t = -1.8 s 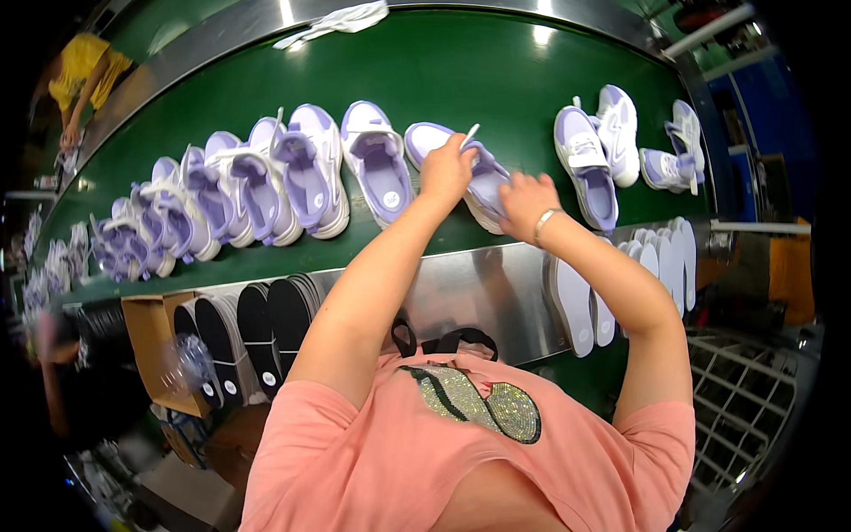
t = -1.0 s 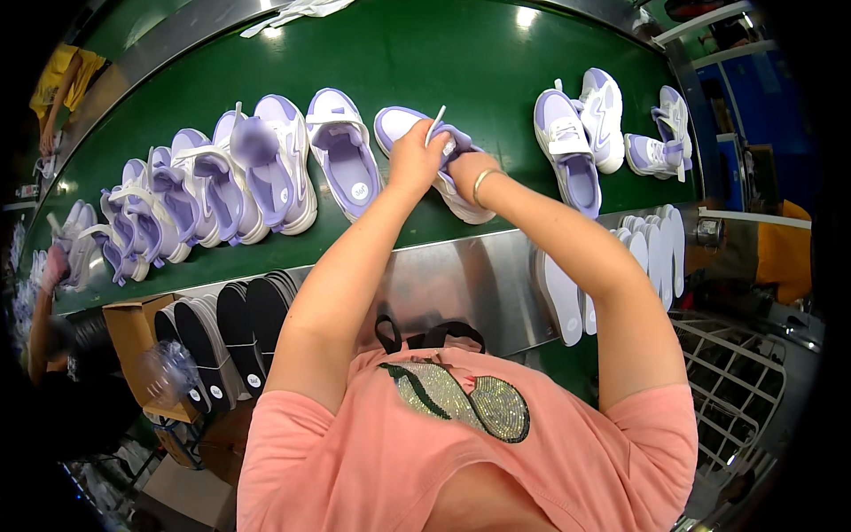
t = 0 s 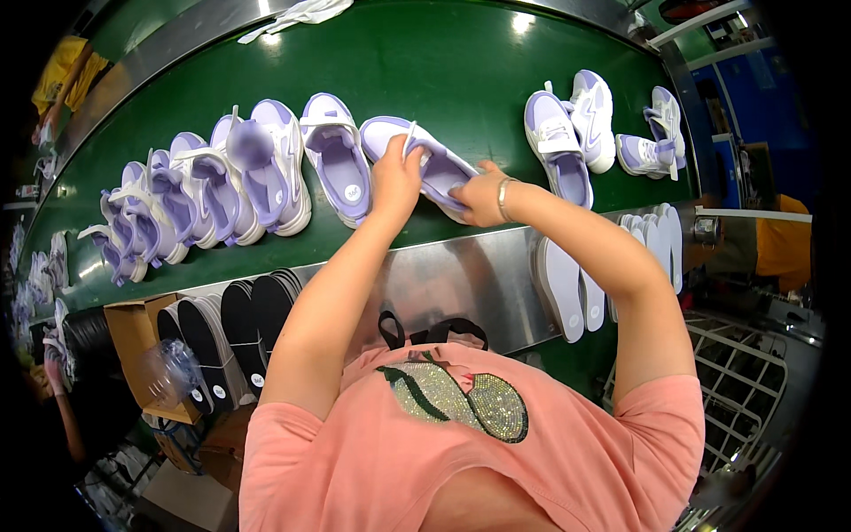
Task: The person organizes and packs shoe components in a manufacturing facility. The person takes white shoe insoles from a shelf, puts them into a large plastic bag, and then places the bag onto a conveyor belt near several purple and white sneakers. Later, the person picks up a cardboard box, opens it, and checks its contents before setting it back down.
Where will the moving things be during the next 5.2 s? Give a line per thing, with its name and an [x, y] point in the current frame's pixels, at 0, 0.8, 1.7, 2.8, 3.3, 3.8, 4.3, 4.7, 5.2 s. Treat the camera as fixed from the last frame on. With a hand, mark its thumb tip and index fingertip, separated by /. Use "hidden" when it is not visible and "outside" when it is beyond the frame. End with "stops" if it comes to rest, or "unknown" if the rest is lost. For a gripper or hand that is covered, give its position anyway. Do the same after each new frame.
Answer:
white and purple sneaker: [423, 165] [422, 138] [359, 148] stops
white and purple sneaker: [336, 157] [341, 161] [328, 153] [312, 161] stops
white and purple sneaker: [557, 148] [557, 148] [557, 148] [557, 148] [561, 131] [599, 137] [594, 158] [594, 158] hidden
white and purple sneaker: [593, 120] [593, 120] [593, 120] [590, 128] [595, 114] [665, 137] [658, 176] [658, 176] hidden
left hand: [420, 149]/[411, 140] [342, 181]/[326, 175] [305, 179]/[302, 172] [512, 169]/[473, 148] [529, 184]/[512, 165] [377, 298]/[365, 284] [385, 336]/[376, 310] [384, 421]/[384, 406] [435, 495]/[443, 489]
right hand: [472, 212]/[463, 199] [421, 189]/[422, 179] [375, 178]/[370, 173] [581, 161]/[584, 148] [570, 154]/[578, 144] [630, 144]/[635, 142] [483, 278]/[475, 268] [431, 382]/[423, 374] [421, 407]/[417, 400]

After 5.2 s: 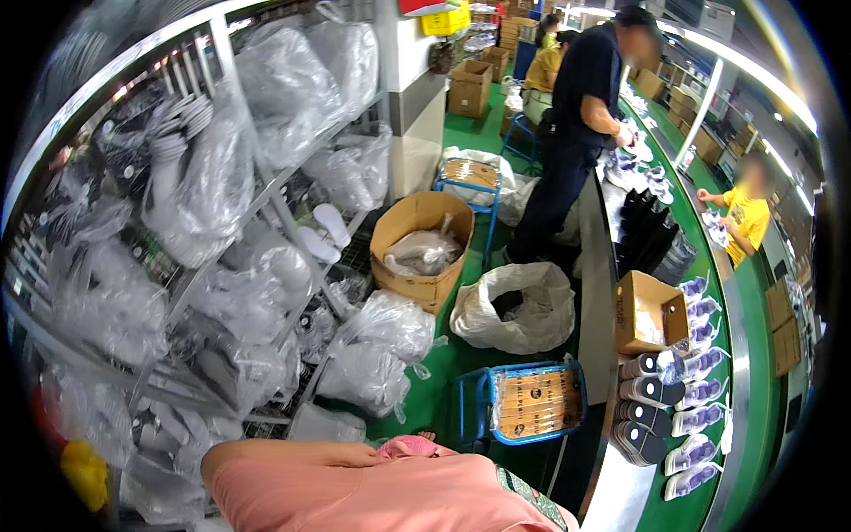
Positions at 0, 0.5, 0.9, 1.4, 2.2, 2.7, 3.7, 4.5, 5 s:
clear plastic bag: [352, 166] [352, 166] [352, 166] [332, 167] [274, 157] [307, 154] [300, 162] [530, 305] [623, 514]
left hand: [386, 463]/[378, 468] [344, 479]/[342, 490] [362, 355]/[366, 358] [278, 133]/[281, 143] [269, 134]/[275, 148] [280, 123]/[277, 125] [283, 152]/[291, 156] [509, 327]/[525, 319] [624, 522]/[618, 515]
right hand: [540, 499]/[540, 495] [526, 488]/[524, 485] [513, 418]/[509, 417] [310, 122]/[302, 119] [281, 141]/[281, 137] [302, 141]/[291, 117] [320, 165]/[311, 144] [567, 381]/[586, 359] outside

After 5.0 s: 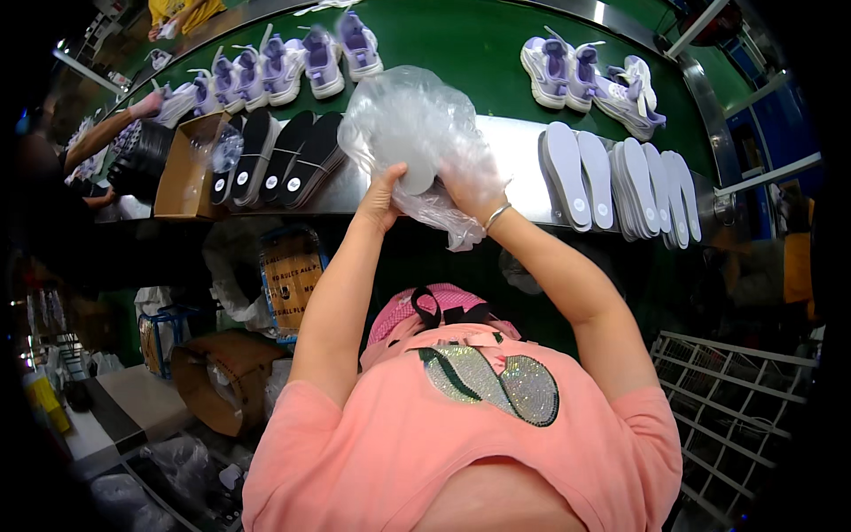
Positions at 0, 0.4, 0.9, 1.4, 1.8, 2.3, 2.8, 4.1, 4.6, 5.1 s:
clear plastic bag: [415, 144] [440, 143] [450, 133] [469, 104] [469, 104] [464, 111] [442, 137] [486, 128] [489, 135] [472, 124]
stack of white insoles: [415, 140] [457, 167] [523, 187] [584, 209] [582, 159] [586, 195] [592, 189] [613, 193] stops
stack of white insoles: hidden hidden hidden [435, 69] [435, 69] [435, 69] [413, 123] [475, 114] [468, 133] [464, 101]
left hand: [404, 165]/[408, 159] [443, 157]/[400, 120] [428, 136]/[388, 95] [546, 185]/[560, 147] [561, 122]/[560, 124] [449, 75]/[431, 60] [424, 130]/[408, 112] [450, 140]/[470, 155] [468, 120]/[484, 129] [415, 102]/[430, 108]
right hand: [443, 189]/[437, 166] [465, 186]/[461, 162] [555, 154]/[560, 131] [640, 96]/[609, 96] [579, 169]/[594, 149] [596, 202]/[593, 199] [604, 193]/[606, 192] [496, 99]/[494, 87] [499, 160]/[487, 146] [491, 182]/[510, 125]

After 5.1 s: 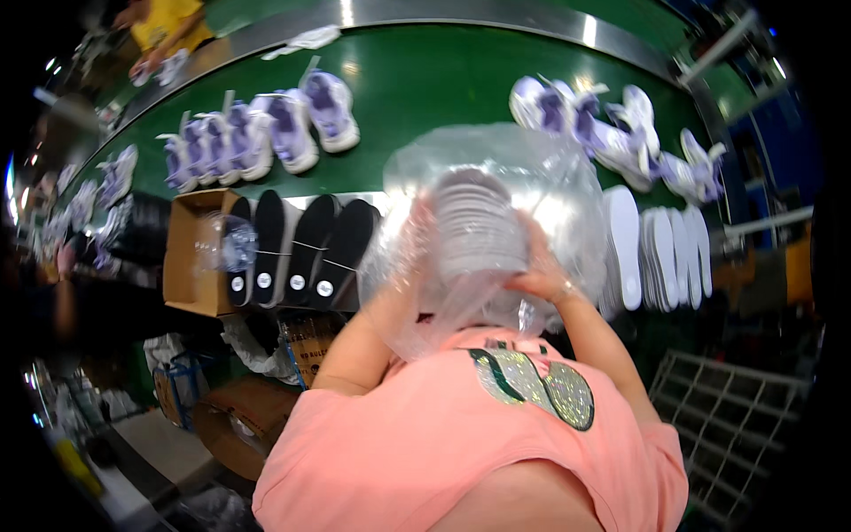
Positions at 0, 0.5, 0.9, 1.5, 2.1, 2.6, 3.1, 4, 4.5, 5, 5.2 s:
clear plastic bag: [481, 226] [504, 235] [504, 240] [496, 217] [538, 258] [531, 266] [586, 257] [556, 276] [630, 385] [607, 485] [598, 491]
stack of white insoles: [476, 229] [465, 263] [475, 271] [480, 263] [709, 266] [655, 262] [660, 263] [668, 268] [668, 268] hidden hidden
left hand: [418, 200]/[434, 194] [451, 239]/[447, 218] [461, 295]/[455, 235] [452, 223]/[425, 182] [447, 265]/[451, 259] [441, 292]/[450, 288] [585, 272]/[582, 232] [536, 312]/[543, 267] [585, 382]/[585, 369] [585, 469]/[587, 458] [586, 471]/[588, 459]
right hand: [500, 285]/[521, 212] [485, 290]/[493, 228] [491, 298]/[489, 241] [499, 295]/[502, 234] [749, 274]/[734, 242] [666, 236]/[656, 236] [665, 240]/[661, 246] [576, 320]/[570, 325] [584, 408]/[613, 391] [597, 482]/[598, 474] [591, 485]/[592, 479]

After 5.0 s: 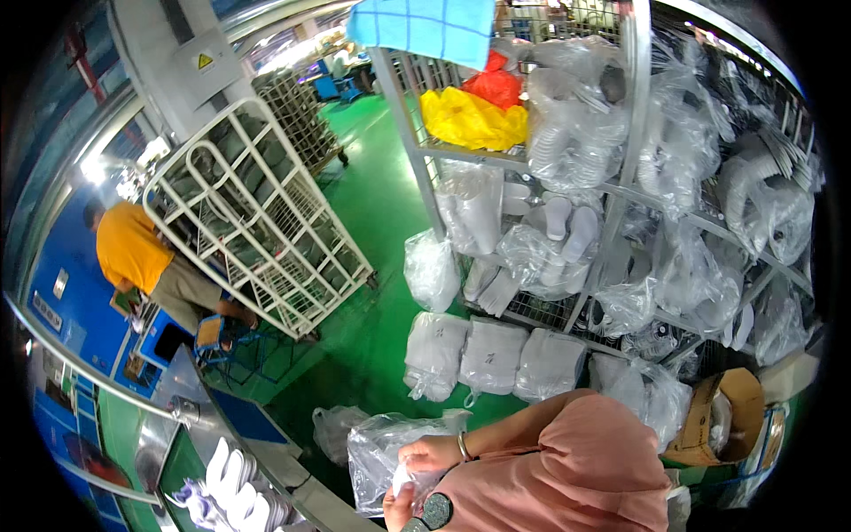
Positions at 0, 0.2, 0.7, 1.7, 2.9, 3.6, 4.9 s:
clear plastic bag: [396, 459] [408, 451] [398, 461] [422, 435] [394, 443] [441, 496] [478, 502]
left hand: [417, 491]/[411, 481] [415, 486]/[410, 476] [414, 473]/[409, 463] [408, 432]/[400, 420] [372, 432]/[362, 415] [413, 522]/[417, 509] [483, 498]/[473, 489]
right hand: [407, 470]/[403, 469] [415, 469]/[413, 466] [413, 465]/[410, 463] [419, 471]/[407, 465] [436, 457]/[420, 447] [437, 475]/[434, 482] [474, 518]/[476, 523]

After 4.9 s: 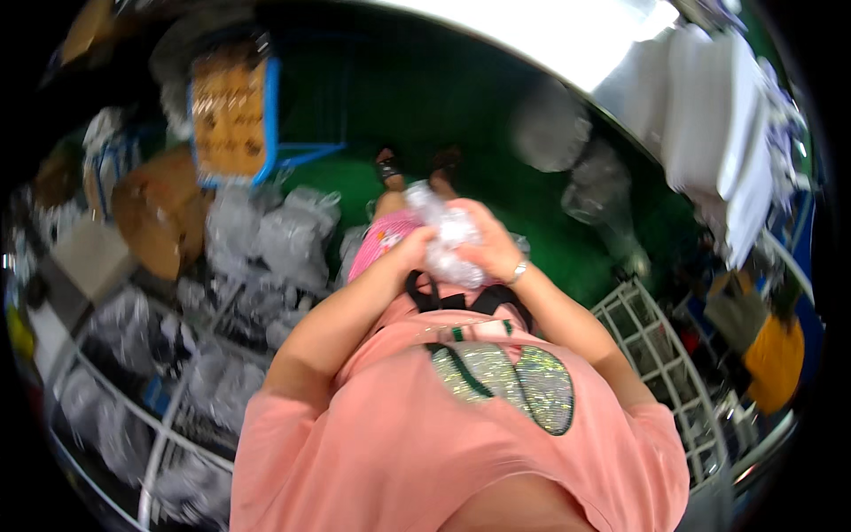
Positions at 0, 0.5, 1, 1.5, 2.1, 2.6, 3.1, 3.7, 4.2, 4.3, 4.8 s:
clear plastic bag: [449, 239] [393, 237] [370, 235] [314, 240] [252, 266] [287, 255] [331, 219] hidden hidden hidden hidden
large clear plastic bag: hidden [235, 229] [235, 229] [236, 240] [200, 279] [243, 230] [298, 201] [321, 144] [374, 134] [384, 137] [332, 133]
left hand: [442, 227]/[457, 228] [376, 215]/[394, 208] [304, 255]/[308, 262] [256, 275]/[260, 277] [205, 303]/[209, 297] [251, 290]/[259, 276] [329, 265]/[338, 266] [368, 230]/[377, 231] [341, 197]/[350, 199] [345, 198]/[357, 198] [367, 162]/[374, 156]
right hand: [457, 252]/[451, 204] [406, 237]/[384, 198] [369, 230]/[360, 216] [313, 236]/[308, 227] [241, 270]/[244, 269] [276, 249]/[279, 254] [330, 199]/[331, 199] [412, 155]/[407, 123] [474, 37]/[527, 26] [483, 52]/[527, 29] [380, 199]/[369, 174]

